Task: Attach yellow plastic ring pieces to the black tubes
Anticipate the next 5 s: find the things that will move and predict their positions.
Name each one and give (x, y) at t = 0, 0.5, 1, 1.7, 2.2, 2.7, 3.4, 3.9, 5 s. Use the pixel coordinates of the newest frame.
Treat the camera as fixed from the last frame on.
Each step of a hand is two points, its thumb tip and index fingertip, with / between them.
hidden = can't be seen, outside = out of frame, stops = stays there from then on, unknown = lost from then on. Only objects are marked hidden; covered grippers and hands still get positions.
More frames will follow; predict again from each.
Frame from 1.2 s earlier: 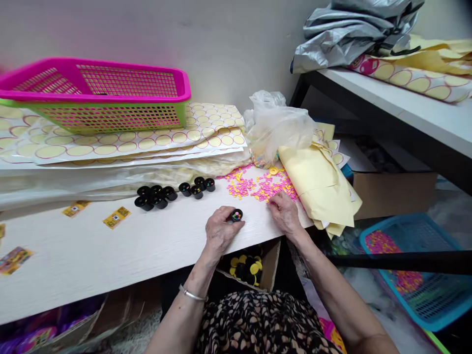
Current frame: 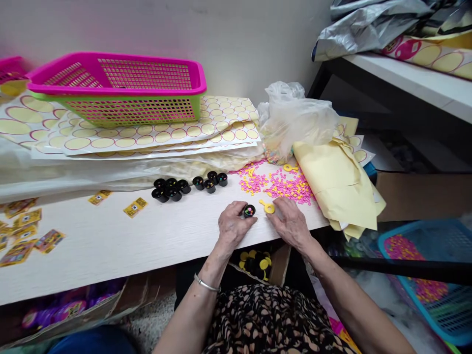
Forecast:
black tube: (249, 210) (245, 212) (245, 215) (249, 216) (251, 216) (247, 218) (248, 216) (261, 246) hidden
yellow plastic ring with tab: (268, 207) (251, 209) (249, 209) (250, 211) (251, 212) (247, 212) (248, 211) (263, 241) (269, 268)
left hand: (255, 218)/(250, 207) (251, 217)/(251, 216) (245, 211)/(247, 210) (251, 201)/(249, 214) (250, 202)/(251, 213) (247, 202)/(249, 215) (251, 205)/(250, 211) (273, 258)/(270, 237) (243, 246)/(240, 228)
right hand: (270, 214)/(269, 206) (249, 215)/(251, 210) (251, 214)/(249, 214) (250, 202)/(249, 208) (250, 204)/(250, 209) (250, 204)/(251, 212) (248, 201)/(247, 208) (274, 223)/(261, 233) (270, 273)/(258, 257)

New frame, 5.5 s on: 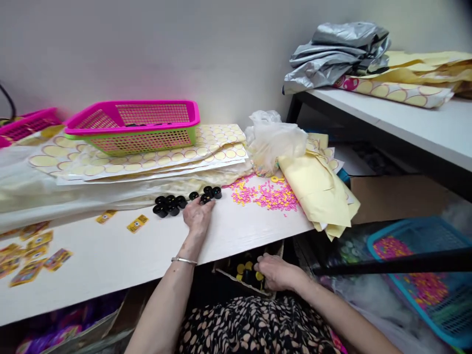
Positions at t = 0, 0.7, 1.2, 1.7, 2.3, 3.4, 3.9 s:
black tube: (204, 199) (237, 215) (238, 214) (239, 214) (238, 215) (237, 216) (235, 216)
left hand: (213, 200)/(208, 201) (241, 217)/(237, 214) (242, 217)/(237, 214) (242, 217)/(238, 215) (240, 218)/(238, 215) (242, 218)/(239, 217) (238, 218)/(237, 220)
right hand: (269, 280)/(260, 276) (271, 207)/(270, 212) (258, 200)/(258, 205) (250, 220)/(249, 226) (248, 220)/(247, 226) (239, 210)/(238, 215) (239, 213)/(237, 218)

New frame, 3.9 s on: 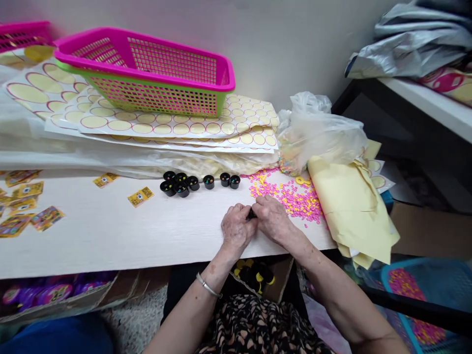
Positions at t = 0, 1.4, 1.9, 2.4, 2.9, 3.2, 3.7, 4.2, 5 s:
black tube: (251, 212) (253, 213) (256, 214) (257, 217) (257, 216) (257, 212) (257, 217) (254, 221) (254, 221)
yellow plastic ring with tab: (299, 181) (256, 210) (260, 209) (258, 211) (263, 210) (260, 210) (258, 212) (256, 216) (255, 218)
left hand: (255, 216)/(254, 218) (254, 218)/(256, 213) (258, 203)/(260, 209) (259, 204)/(260, 209) (263, 202)/(258, 213) (263, 202)/(258, 210) (261, 202)/(257, 214) (257, 209)/(259, 216) (253, 209)/(256, 218)
right hand: (259, 212)/(254, 216) (260, 215)/(255, 211) (260, 213)/(267, 205) (263, 203)/(260, 213) (255, 212)/(258, 213) (253, 213)/(259, 211) (258, 204)/(255, 213) (256, 205)/(254, 213) (254, 204)/(256, 215)

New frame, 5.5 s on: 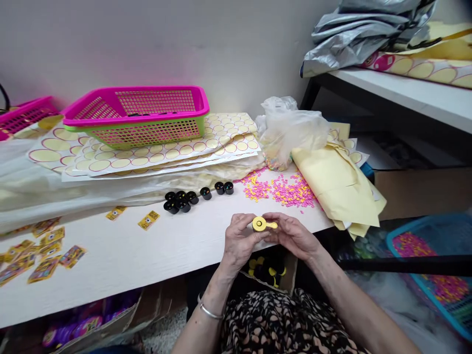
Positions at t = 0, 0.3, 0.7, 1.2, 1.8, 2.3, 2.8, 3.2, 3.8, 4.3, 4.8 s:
black tube: (258, 227) (274, 247) (301, 271) (322, 288) (299, 282) hidden hidden hidden hidden hidden hidden
yellow plastic ring with tab: (260, 224) (276, 243) (303, 268) (326, 289) (302, 282) hidden hidden hidden hidden hidden hidden
left hand: (269, 233)/(262, 221) (287, 253)/(283, 241) (316, 286)/(308, 263) (325, 294)/(325, 287) (304, 290)/(307, 283) (217, 223)/(211, 218) (171, 220)/(163, 210) (259, 228)/(253, 221) (303, 236)/(297, 232) (296, 234)/(290, 231) (297, 233)/(293, 230)
right hand: (278, 220)/(267, 217) (295, 257)/(276, 231) (330, 291)/(296, 249) (336, 319)/(307, 269) (299, 295)/(280, 266) (278, 276)/(268, 273) (271, 262)/(262, 258) (297, 263)/(293, 259) outside (414, 336)/(413, 336) outside

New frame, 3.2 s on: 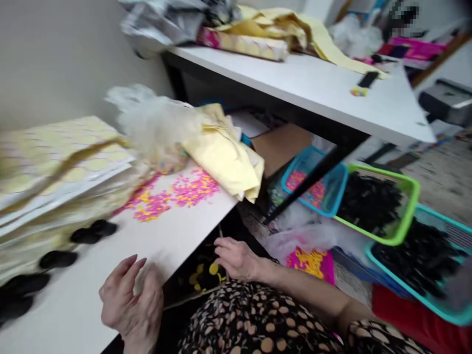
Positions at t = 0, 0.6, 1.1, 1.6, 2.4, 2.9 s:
translucent plastic bag of small parts: (155, 128) (155, 128) (155, 128) (155, 128) (163, 141) (153, 149)
folded yellow backing paper: (225, 154) (225, 154) (225, 154) (225, 154) (228, 173) (194, 163)
left hand: (154, 265)/(146, 261) (216, 235)/(210, 235) (208, 238)/(204, 237) (209, 236)/(205, 235) (208, 255)/(206, 255) (121, 270)/(129, 268)
right hand: (220, 263)/(217, 261) (319, 261)/(318, 262) (314, 247)/(314, 247) (322, 201)/(323, 200) (165, 144)/(176, 129) (166, 200)/(173, 203)

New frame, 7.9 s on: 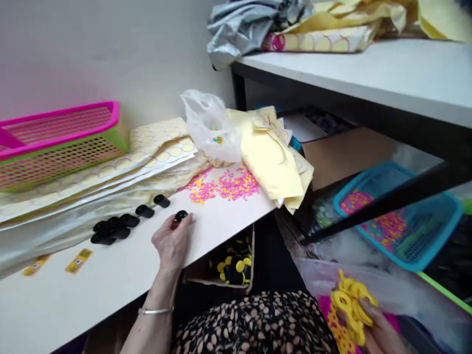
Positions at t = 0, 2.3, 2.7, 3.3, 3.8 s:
handful of yellow plastic rings: (352, 305) (229, 175) stops
handful of yellow plastic rings: hidden hidden hidden (247, 220) (219, 175)

